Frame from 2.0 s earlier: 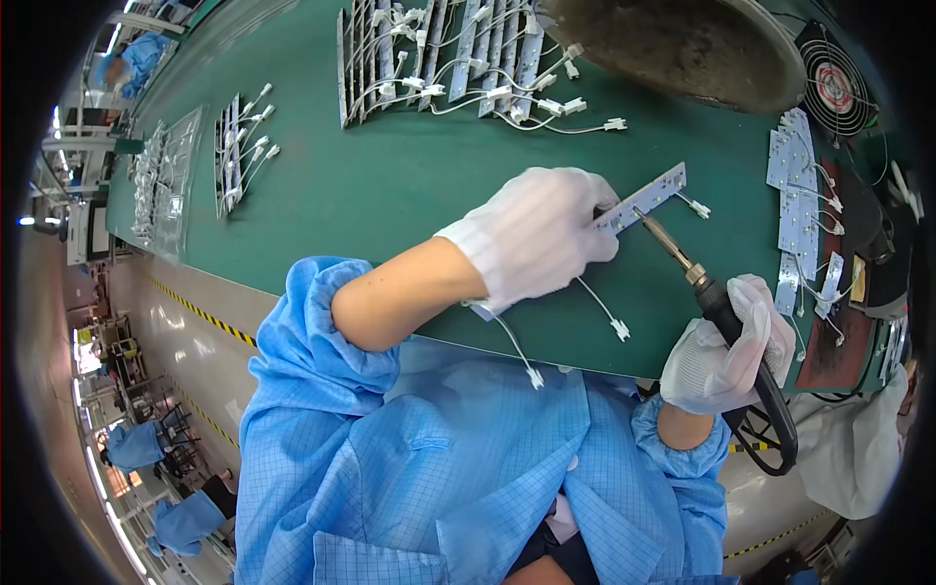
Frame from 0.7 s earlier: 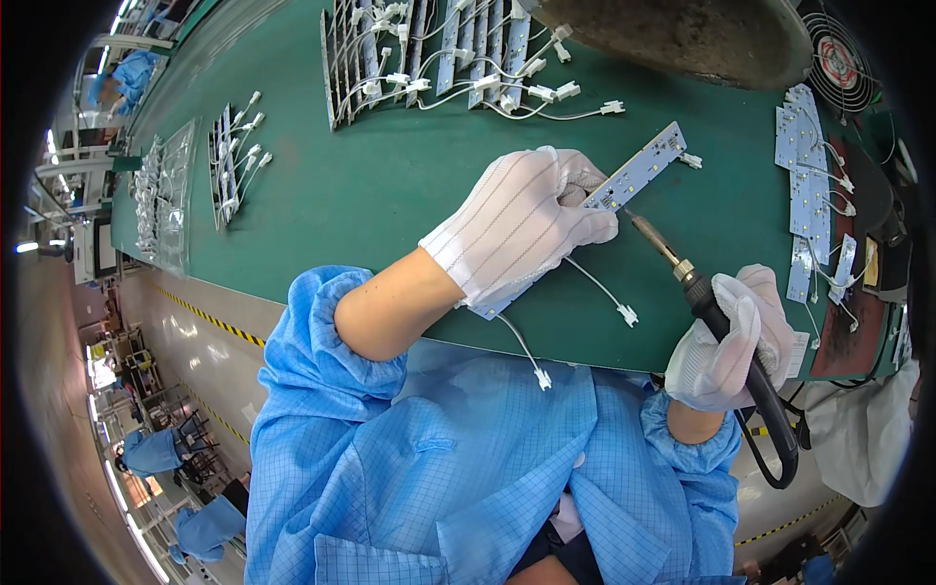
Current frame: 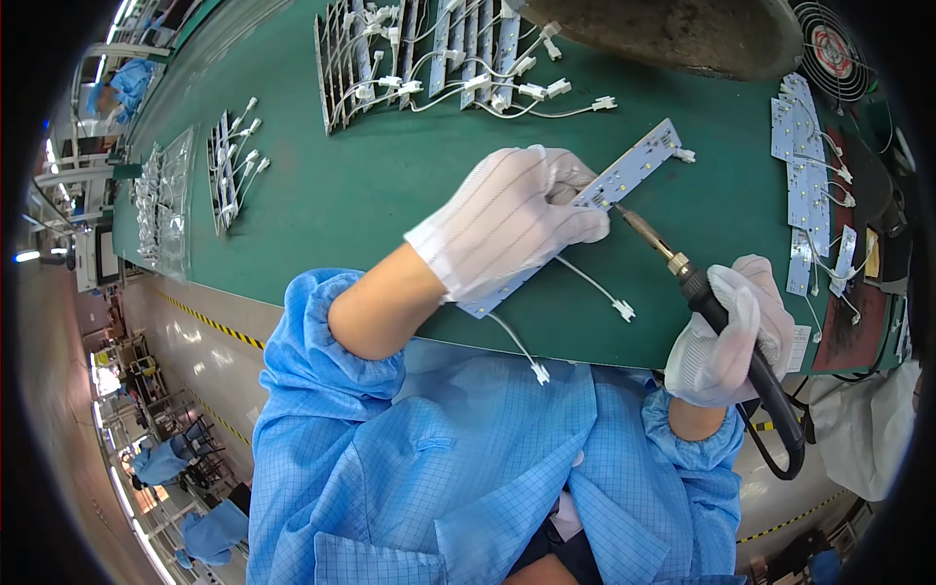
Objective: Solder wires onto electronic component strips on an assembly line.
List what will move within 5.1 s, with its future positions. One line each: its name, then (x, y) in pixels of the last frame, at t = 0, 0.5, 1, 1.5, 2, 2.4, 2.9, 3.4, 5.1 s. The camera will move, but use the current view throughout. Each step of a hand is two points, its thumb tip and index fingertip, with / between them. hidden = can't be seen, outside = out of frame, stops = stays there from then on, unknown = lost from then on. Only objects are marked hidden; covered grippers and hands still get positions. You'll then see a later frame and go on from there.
soldering iron: (698, 290) (719, 285) (691, 287) (690, 288) (690, 286) (706, 289) (694, 288) (707, 287) (719, 269)
LED strip with wires: (570, 219) (521, 269) (525, 275) (526, 275) (525, 275) (525, 273) (525, 272) (517, 270) hidden
left hand: (602, 221)/(579, 191) (605, 210)/(569, 178) (610, 223)/(590, 206) (603, 231)/(597, 215) (607, 231)/(593, 213) (608, 223)/(587, 202) (609, 220)/(589, 207) (593, 222)/(570, 165) (259, 182)/(238, 173)
right hand: (723, 315)/(727, 282) (750, 313)/(767, 282) (714, 313)/(719, 287) (714, 317)/(723, 291) (709, 315)/(716, 289) (743, 318)/(744, 278) (716, 312)/(711, 279) (731, 314)/(744, 273) (739, 273)/(764, 235)

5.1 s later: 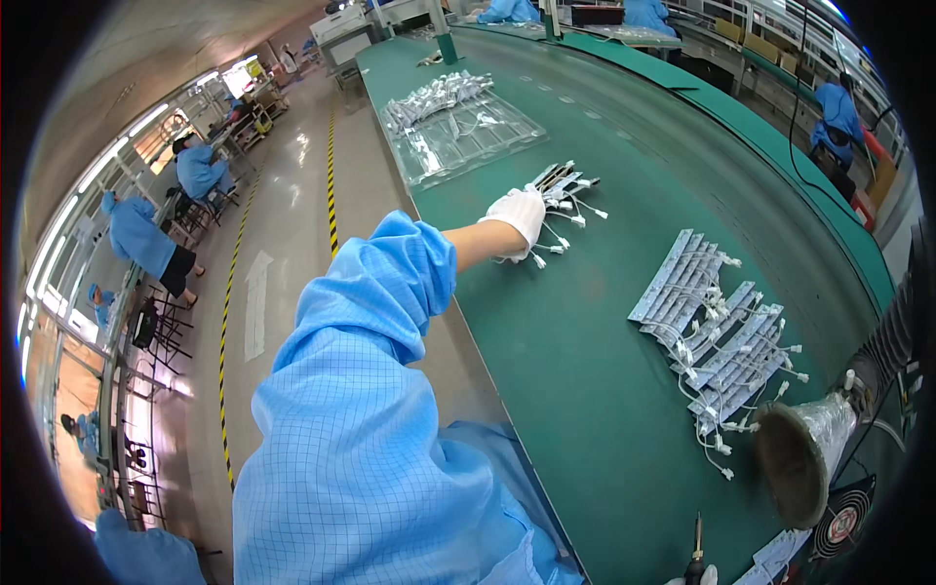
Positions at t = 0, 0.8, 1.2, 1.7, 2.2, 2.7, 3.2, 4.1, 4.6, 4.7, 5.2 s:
soldering iron: (695, 573) (704, 567) (700, 574) (690, 570) (710, 578) (673, 567) (672, 563) (669, 565) (682, 576) (683, 575) (676, 569)
bundle of wired LED strips: (544, 199) (750, 186) (747, 198) (747, 198) (747, 198) hidden hidden hidden hidden hidden hidden
LED strip with wires: (660, 275) (660, 275) (660, 275) (656, 208) (660, 489) (675, 495) (675, 497) (674, 493) (655, 503) (653, 502) (662, 501)
left hand: (524, 230)/(521, 203) (747, 207)/(739, 192) (667, 265)/(646, 222) (640, 240)/(647, 225) (653, 511)/(669, 492) (672, 504)/(684, 484) (668, 504)/(683, 486) (655, 507)/(659, 494) (653, 523)/(663, 487) (652, 513)/(657, 490) (666, 515)/(671, 493)
right hand: (701, 580)/(725, 574) (706, 568)/(719, 559) (705, 574)/(710, 567) (687, 578)/(709, 569) outside/(724, 584) outside/(689, 576) outside/(686, 573) outside/(683, 576) outside/(704, 584) outside outside/(692, 577)

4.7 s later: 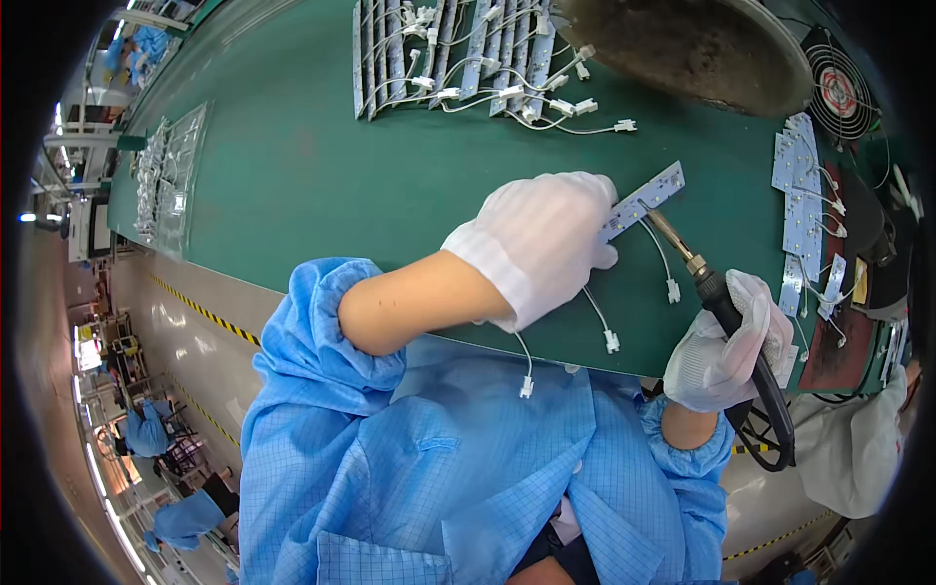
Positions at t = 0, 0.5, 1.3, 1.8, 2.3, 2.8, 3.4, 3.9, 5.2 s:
soldering iron: (712, 290) (693, 292) (704, 298) (693, 298) (707, 297) (714, 297) (706, 296) (704, 296) (711, 286)
LED strip with wires: (588, 238) (596, 228) (595, 228) (594, 224) (577, 230) (548, 266) (548, 272) (549, 273) (526, 258)
left hand: (599, 250)/(578, 223) (614, 239)/(599, 211) (614, 240)/(602, 208) (610, 232)/(601, 201) (605, 241)/(591, 207) (627, 236)/(606, 204) (628, 237)/(612, 215) (623, 236)/(611, 220) (537, 276)/(534, 189)
right hand: (739, 316)/(754, 285) (716, 327)/(723, 288) (734, 325)/(734, 289) (719, 323)/(728, 290) (728, 317)/(748, 289) (741, 321)/(756, 291) (733, 323)/(742, 292) (730, 326)/(731, 288) (726, 302)/(747, 281)

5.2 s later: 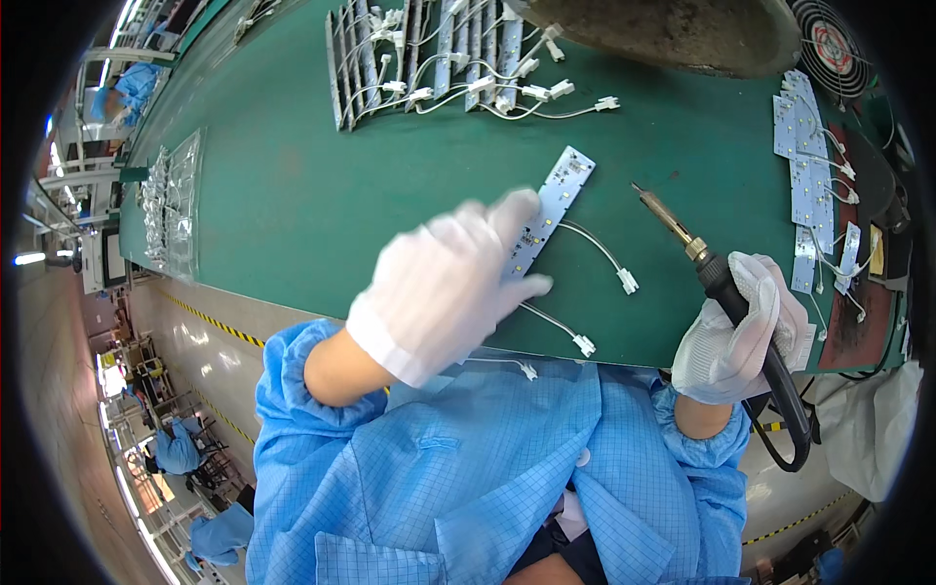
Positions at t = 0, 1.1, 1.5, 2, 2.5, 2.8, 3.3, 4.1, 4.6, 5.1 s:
soldering iron: (715, 276) (722, 256) (760, 268) (694, 281) (682, 287) (680, 285) (683, 292) (717, 286) (702, 293) (691, 290)
LED strip with wires: (519, 257) (248, 157) stops
LED strip with wires: (333, 70) (352, 52) (326, 80) (594, 199) (599, 204) (599, 203) (596, 203) (578, 229) stops
left hand: (533, 274)/(522, 185) (368, 82)/(364, 80) (310, 157)/(348, 120) (596, 213)/(586, 200) (603, 224)/(593, 199) (600, 223)/(593, 200) (598, 222)/(592, 203) (581, 258)/(544, 188) (602, 226)/(590, 207) (609, 232)/(596, 207)
right hand: (732, 293)/(753, 269) (732, 265)/(751, 239) (781, 282)/(795, 250) (714, 292)/(732, 276) (706, 313)/(711, 287) (701, 313)/(711, 284) (712, 322)/(716, 285) (749, 307)/(763, 277) (735, 326)/(735, 283) (711, 320)/(708, 297)

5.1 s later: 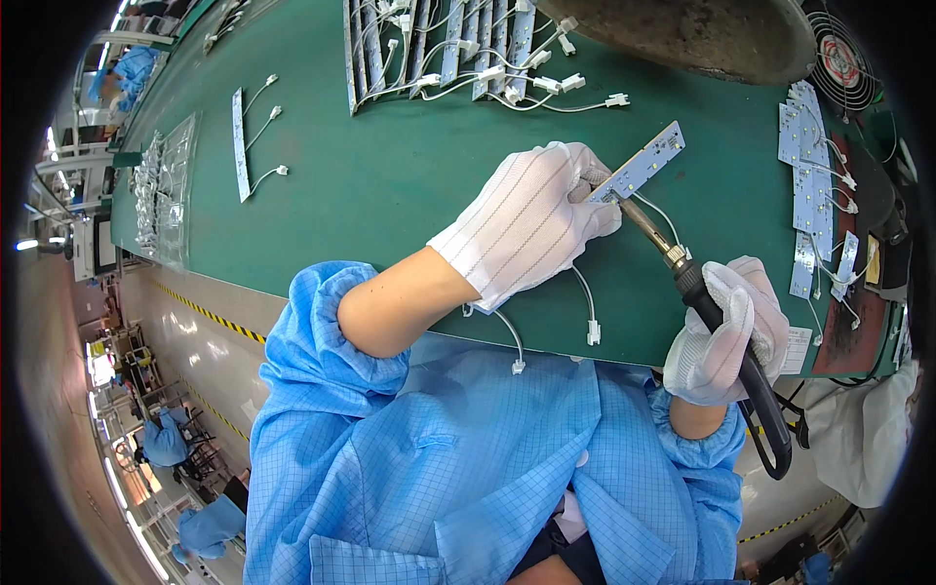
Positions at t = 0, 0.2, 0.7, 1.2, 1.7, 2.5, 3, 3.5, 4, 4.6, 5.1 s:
soldering iron: (693, 284) (690, 282) (696, 286) (692, 284) (731, 282) (712, 284) (721, 286) (713, 283) (725, 287) (730, 272) (720, 262)
LED strip with wires: (584, 216) (583, 216) (579, 212) (580, 212) (542, 248) (545, 264) (544, 261) (545, 261) (543, 258) (270, 135) (245, 146)
left hand: (610, 224)/(597, 199) (609, 222)/(600, 200) (606, 218)/(583, 189) (611, 215)/(584, 185) (612, 218)/(578, 137) (617, 229)/(620, 216) (618, 231)/(620, 191) (633, 226)/(624, 193) (624, 214)/(611, 151) (266, 139)/(285, 133) (241, 106)/(239, 117)
right hand: (713, 315)/(710, 291) (712, 315)/(712, 293) (728, 320)/(732, 282) (721, 314)/(726, 281) (753, 310)/(767, 273) (734, 310)/(750, 283) (741, 312)/(765, 286) (752, 321)/(743, 275) (751, 317)/(761, 275) (753, 281)/(753, 251) (730, 255)/(761, 248)

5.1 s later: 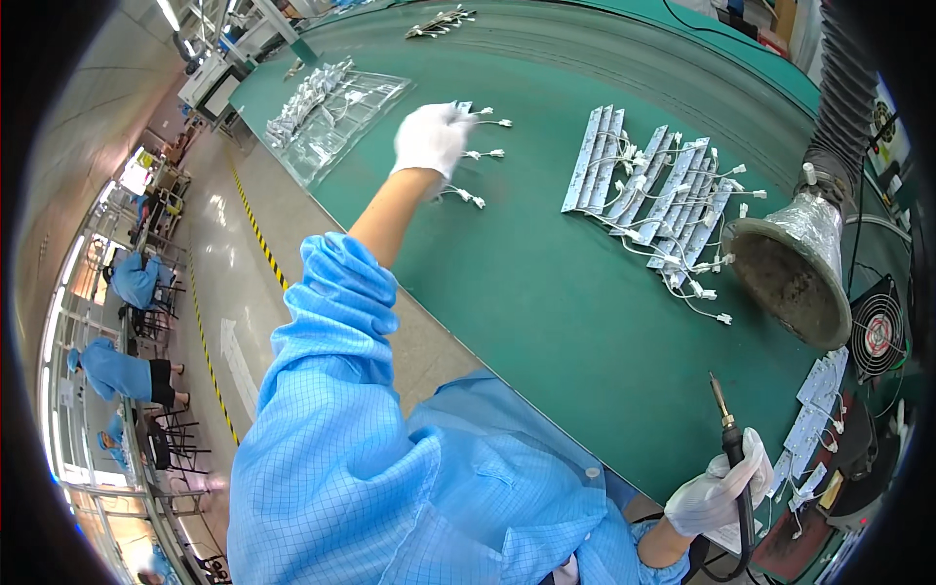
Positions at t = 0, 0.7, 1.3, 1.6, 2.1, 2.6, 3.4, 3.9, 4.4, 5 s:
soldering iron: (733, 443) (732, 440) (766, 446) (715, 447) (707, 443) (708, 451) (714, 455) (723, 456) (717, 450) (717, 448)
LED strip with wires: (582, 158) (573, 95) (661, 370) (689, 369) (687, 373) (685, 369) (683, 373) stops
left hand: (476, 122)/(461, 125) (577, 118)/(587, 116) (658, 399)/(662, 375) (678, 387)/(680, 368) (676, 391)/(677, 372) (679, 388)/(677, 368) (673, 395)/(667, 366) (684, 398)/(675, 375) (690, 394)/(680, 370) (690, 393)/(678, 367)
right hand: (739, 443)/(761, 440) (743, 449)/(745, 437) (769, 457)/(781, 445) (727, 466)/(745, 451) (718, 472)/(729, 451) (714, 474)/(722, 458) (720, 470)/(730, 458) (732, 472)/(753, 456) (723, 473)/(741, 454) (717, 468)/(746, 455)

